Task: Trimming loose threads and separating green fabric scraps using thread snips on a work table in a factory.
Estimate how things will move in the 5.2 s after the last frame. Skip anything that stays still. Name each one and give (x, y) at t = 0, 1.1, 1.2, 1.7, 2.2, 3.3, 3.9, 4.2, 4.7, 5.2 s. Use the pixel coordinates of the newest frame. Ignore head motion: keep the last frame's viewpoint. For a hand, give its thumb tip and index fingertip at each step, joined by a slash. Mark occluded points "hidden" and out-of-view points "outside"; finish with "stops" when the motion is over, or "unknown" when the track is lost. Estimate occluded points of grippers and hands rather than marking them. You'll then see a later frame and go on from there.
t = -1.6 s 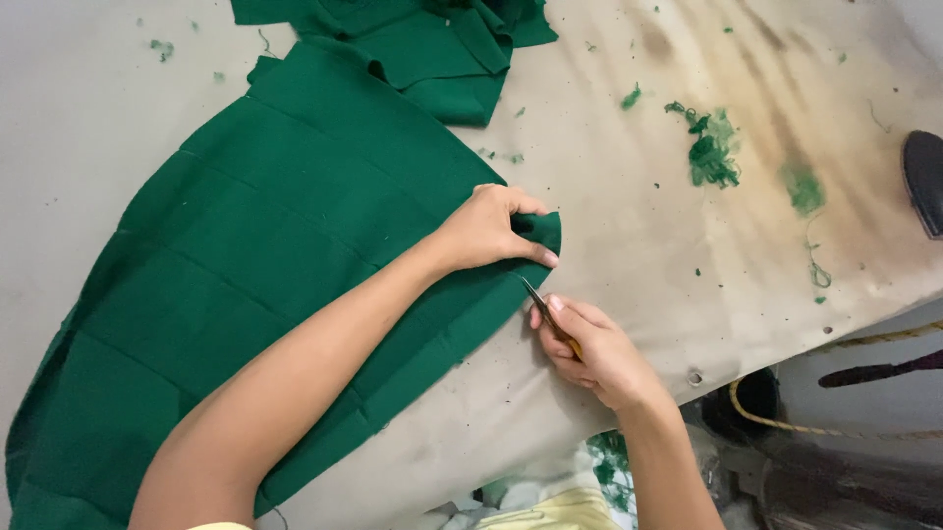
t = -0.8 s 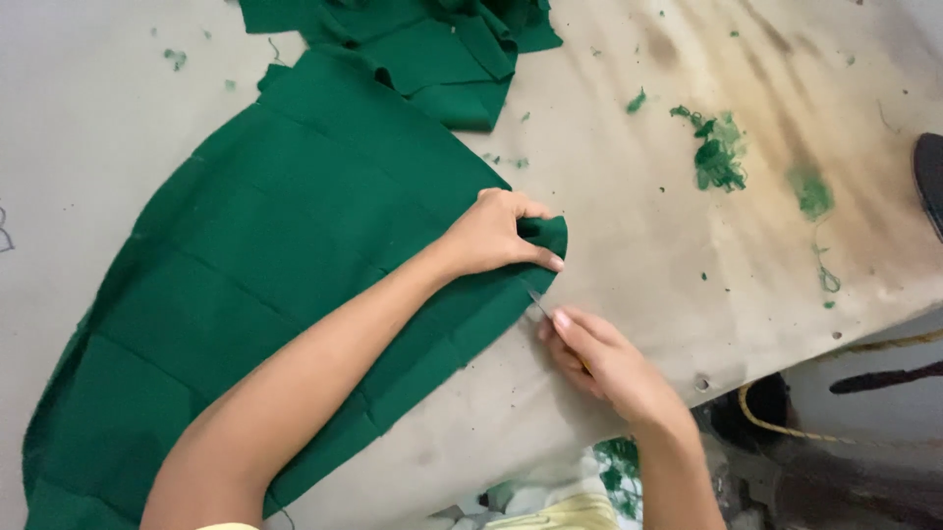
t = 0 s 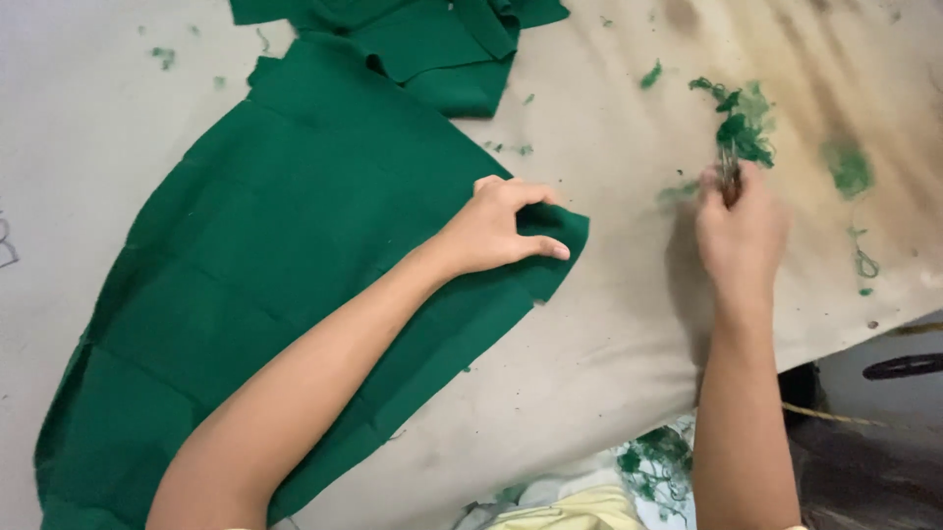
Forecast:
yellow thread snips: (731, 174) (654, 238) stops
large green fabric panel: (268, 247) (280, 243) (279, 243) (276, 247) (264, 253) (334, 267) (322, 286) (325, 289) (320, 293) (315, 298)
small green thread tuft: (679, 191) (650, 179) (650, 179) (644, 177) (686, 167) stops
left hand: (570, 254)/(555, 225) (563, 250)/(550, 241) (564, 249)/(552, 239) (565, 248)/(558, 234) (579, 248)/(567, 226) (631, 333)/(619, 319) (624, 335)/(618, 313) (625, 333)/(618, 308) (623, 327)/(611, 301) (622, 324)/(607, 297)
right hand: (705, 184)/(711, 192) (715, 189)/(688, 174) (724, 183)/(718, 176) (667, 193)/(670, 177) (555, 288)/(553, 284) (575, 367)/(576, 374) (593, 383)/(595, 407) (592, 383)/(591, 375) (595, 376)/(593, 389) (611, 416)/(609, 432)

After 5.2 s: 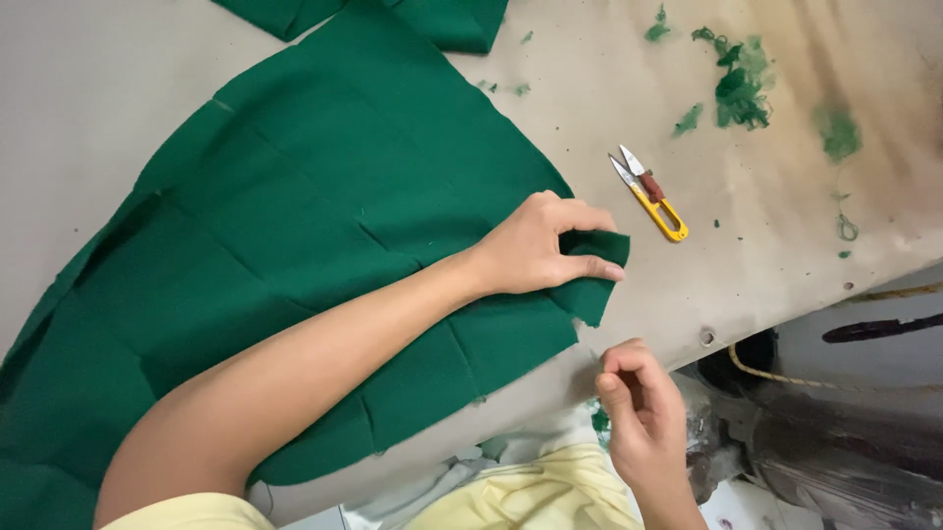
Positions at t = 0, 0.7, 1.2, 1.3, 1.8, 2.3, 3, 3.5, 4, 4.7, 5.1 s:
large green fabric panel: (295, 243) (297, 245) (299, 245) (296, 244) (314, 232) (342, 219) (343, 227) (320, 263) (283, 249) (270, 249) (289, 285)
looped green thread strand: hidden hidden hidden hidden hidden hidden hidden hidden hidden (766, 327) (730, 323)
left hand: (622, 276)/(607, 250) (619, 259)/(597, 249) (617, 267)/(606, 245) (618, 261)/(609, 243) (626, 251)/(602, 246) (621, 240)/(600, 234) (612, 214)/(609, 208) (374, 57)/(306, 19) outside/(211, 4) outside (351, 32)/outside
right hand: (607, 368)/(603, 385) (667, 413)/(652, 422) (640, 371)/(641, 404) (629, 349)/(615, 351) (586, 322)/(593, 343) (609, 348)/(628, 391) (675, 411)/(691, 448) (573, 352)/(598, 373) (713, 409)/(738, 466) (754, 354)/(759, 340) (676, 303)/(675, 297)

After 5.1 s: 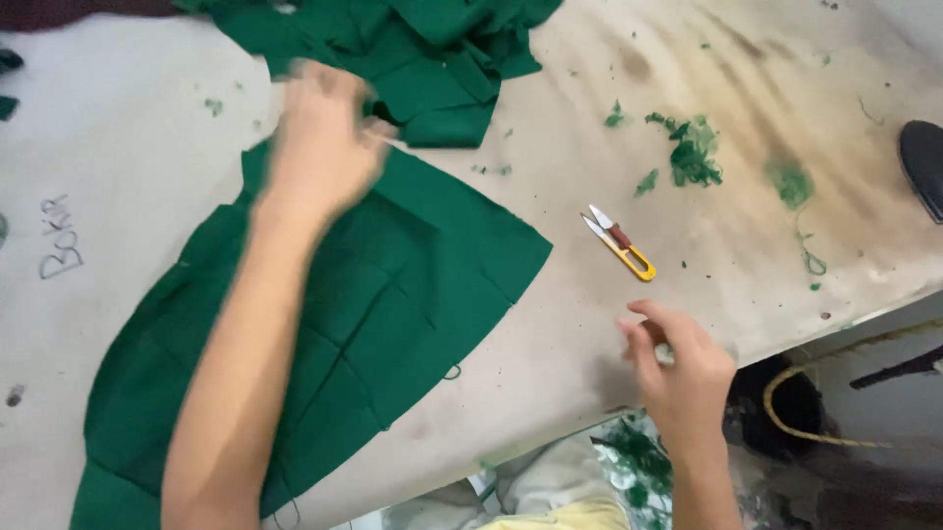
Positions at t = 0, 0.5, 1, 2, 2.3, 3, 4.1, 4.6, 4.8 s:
large green fabric panel: (324, 317) (306, 311) (335, 337) (338, 386) (336, 389) (338, 406) (337, 407) (343, 403) (345, 403)
looped green thread strand: (695, 338) (664, 338) stops
left hand: (376, 133)/(362, 105) (276, 167)/(227, 165) (342, 205)/(360, 182) (441, 451)/(435, 452) (430, 436)/(436, 456) (403, 481)/(421, 496) (425, 503)/outside outside outside
right hand: (633, 317)/(632, 311) (698, 320)/(704, 336) (581, 364)/(581, 347) (496, 418)/(485, 425) (487, 453)/(498, 431) (470, 486)/(460, 480) (471, 479)/(436, 470) (476, 475)/(433, 463) (479, 475)/(434, 461)

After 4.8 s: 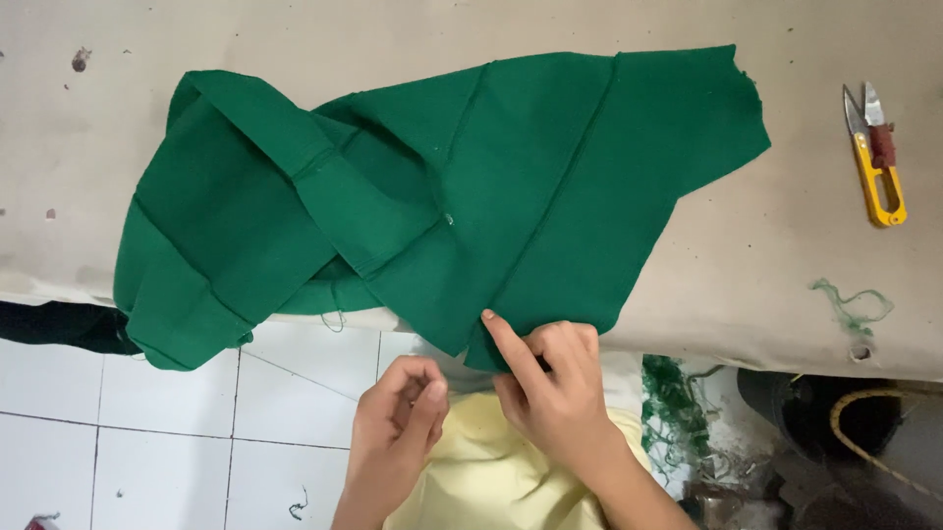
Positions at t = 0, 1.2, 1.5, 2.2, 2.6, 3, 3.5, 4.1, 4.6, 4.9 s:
large green fabric panel: (413, 218) (411, 233) (413, 230) (414, 228) (413, 238) (451, 241) (466, 126) (440, 112) (383, 100) (372, 184)
left hand: (436, 381)/(443, 392) (463, 412)/(459, 431) (456, 478)/(439, 491) outside (468, 444)/(475, 430) (585, 131)/(556, 90) outside outside (596, 114)/(574, 68) (569, 51)/outside
right hand: (530, 353)/(490, 320) (527, 363)/(488, 303) (533, 366)/(490, 300) (513, 353)/(500, 282) (475, 499)/(472, 442) (578, 368)/(571, 346) (639, 223)/(671, 277) (915, 326)/outside (640, 137)/(630, 102) (615, 41)/(632, 9)

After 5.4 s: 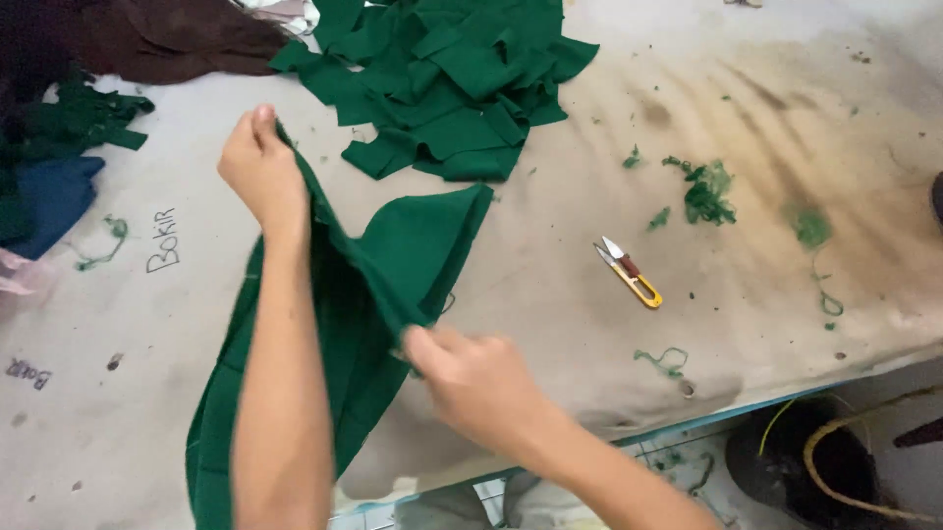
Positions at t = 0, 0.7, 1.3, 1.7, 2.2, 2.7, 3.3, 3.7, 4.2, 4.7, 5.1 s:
large green fabric panel: (339, 331) (337, 289) (287, 321) (290, 332) (269, 339) (276, 311) stops
green fabric strip: hidden (587, 344) (582, 307) (556, 313) (561, 399) (733, 383) (452, 225) (461, 243) (479, 250) (499, 240) (495, 241)
left hand: (249, 114)/(270, 131) (298, 116)/(295, 121) (442, 216)/(431, 231) (426, 193)/(408, 215) (313, 174)/(311, 192) (371, 135)/(367, 131) (410, 195)/(386, 140) (448, 192)/(430, 149) (469, 206)/(465, 182) (502, 214)/(501, 199) (504, 209)/(495, 217)
right hand: (421, 365)/(434, 363) (684, 375)/(699, 376) (430, 247)/(433, 248) (432, 263)/(448, 285) (564, 447)/(594, 467) (753, 327)/(730, 314) (500, 201)/(499, 199) (490, 238)/(486, 204) (493, 206)/(496, 203) (536, 174)/(532, 176) (525, 190)/(524, 195)

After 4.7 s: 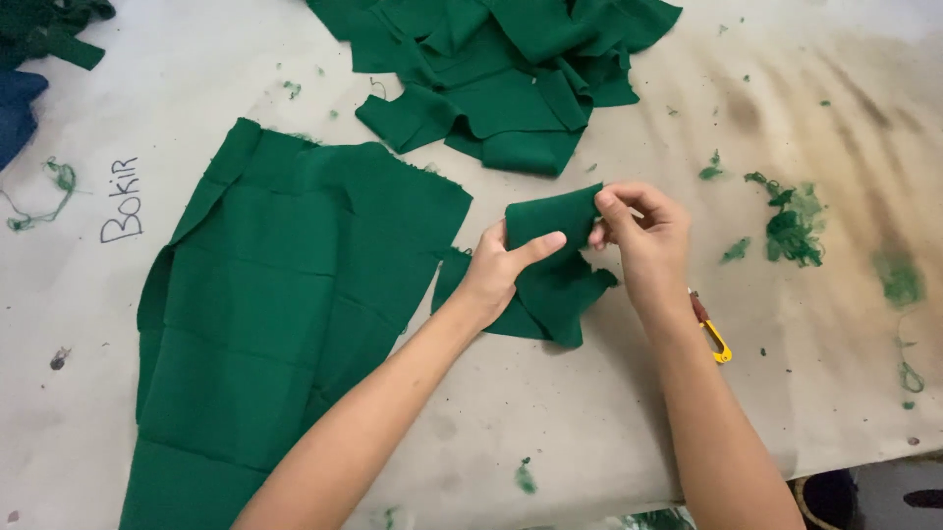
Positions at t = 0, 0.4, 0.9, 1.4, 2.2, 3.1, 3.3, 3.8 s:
green fabric strip: (542, 268) (537, 270) (523, 263) (523, 264) (509, 258) (491, 244) (490, 243) (468, 240)
left hand: (552, 238)/(549, 213) (555, 233)/(538, 234) (538, 216)/(524, 214) (521, 216)/(511, 215) (498, 207)/(479, 207) (461, 172)/(452, 172) (453, 170)/(445, 171) (417, 158)/(403, 162)
right hand: (603, 195)/(597, 196) (588, 214)/(585, 221) (613, 202)/(595, 193) (601, 205)/(595, 221) (579, 217)/(577, 240) (526, 246)/(528, 241) (554, 219)/(547, 245) (614, 198)/(619, 198)

